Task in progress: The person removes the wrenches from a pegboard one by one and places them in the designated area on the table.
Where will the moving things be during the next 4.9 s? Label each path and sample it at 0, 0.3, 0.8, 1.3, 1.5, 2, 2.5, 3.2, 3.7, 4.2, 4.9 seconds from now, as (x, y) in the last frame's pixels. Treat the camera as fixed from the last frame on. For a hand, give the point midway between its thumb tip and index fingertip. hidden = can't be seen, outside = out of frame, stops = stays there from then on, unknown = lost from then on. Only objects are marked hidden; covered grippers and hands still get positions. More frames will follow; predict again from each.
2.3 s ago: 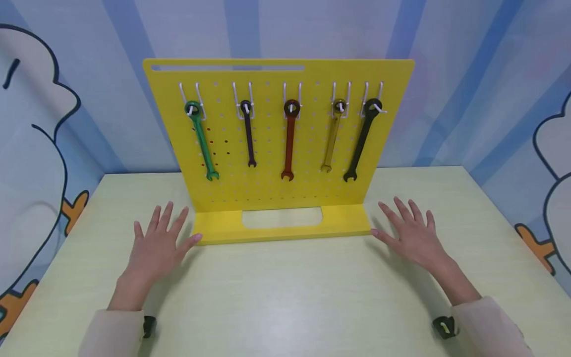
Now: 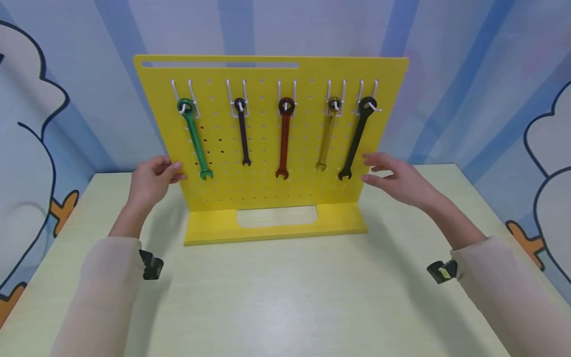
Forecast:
large black wrench: (357, 139) (357, 139) (357, 139) (358, 141) (359, 144) (360, 146) (365, 150) (372, 157) (356, 180) (330, 207) (303, 228)
right hand: (356, 167) (354, 151) (354, 140) (353, 144) (354, 147) (355, 146) (359, 150) (365, 156) (350, 176) (327, 198) (302, 216)

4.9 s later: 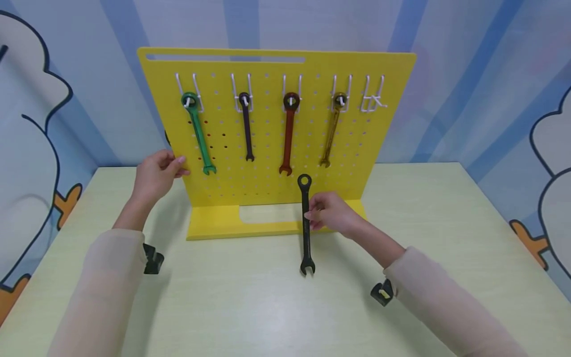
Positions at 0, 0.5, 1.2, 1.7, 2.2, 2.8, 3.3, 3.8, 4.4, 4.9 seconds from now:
large black wrench: (306, 225) (292, 232) (265, 248) (245, 263) (231, 279) (217, 291) stops
right hand: (305, 212) (290, 219) (267, 232) (249, 246) (237, 260) (223, 269) (222, 270) (226, 271) (228, 268) (235, 255)

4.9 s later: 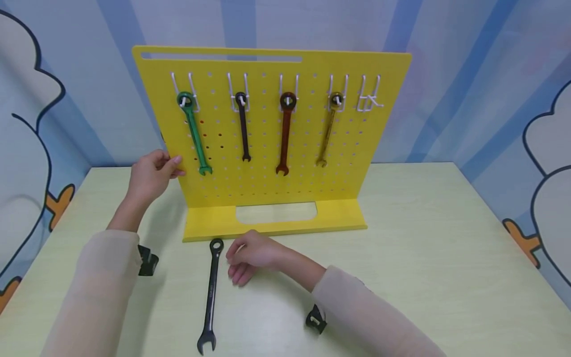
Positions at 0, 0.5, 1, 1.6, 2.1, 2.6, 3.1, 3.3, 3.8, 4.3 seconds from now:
right hand: (231, 255) (245, 235) (259, 217) (282, 190) (308, 164) (325, 146) (328, 140) stops

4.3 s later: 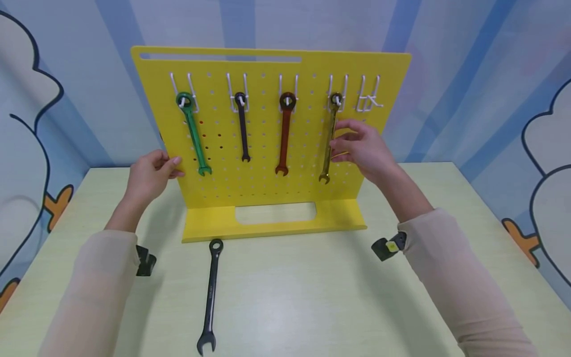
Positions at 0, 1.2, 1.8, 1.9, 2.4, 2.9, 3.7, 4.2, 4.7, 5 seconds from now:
gold wrench: (330, 138) (332, 144) (334, 149) (333, 149) (323, 161) (306, 191) (278, 238) (264, 261) (251, 274) (246, 280)
right hand: (327, 140) (330, 145) (331, 149) (330, 149) (320, 161) (304, 186) (279, 228) (267, 247) (254, 259) (249, 265)

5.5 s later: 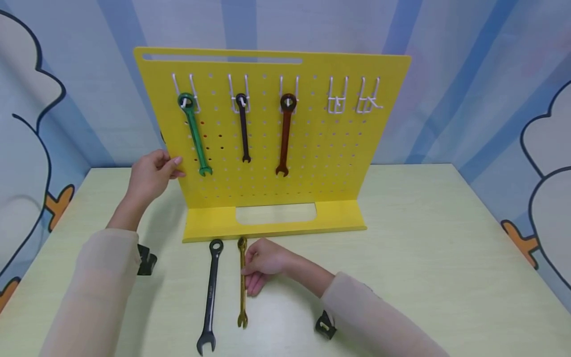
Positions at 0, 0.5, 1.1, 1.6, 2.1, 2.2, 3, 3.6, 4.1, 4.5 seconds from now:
right hand: (246, 266) (244, 265) (244, 265) (248, 262) (256, 251) (258, 249) (272, 223) (280, 194) (285, 174) (289, 159)

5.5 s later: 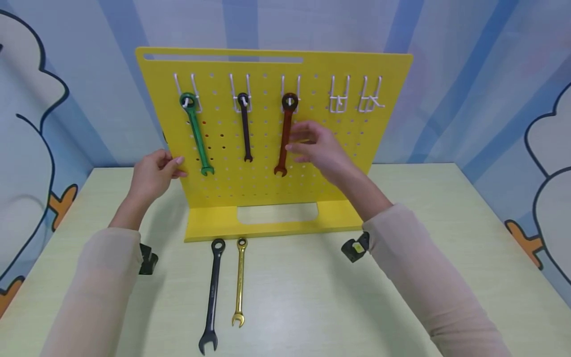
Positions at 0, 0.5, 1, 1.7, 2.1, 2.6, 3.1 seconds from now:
red wrench: (285, 135) (288, 141) (290, 144) (293, 145) (293, 147) (293, 151) (292, 157)
right hand: (287, 143) (288, 145) (289, 146) (291, 145) (291, 147) (292, 151) (290, 157)

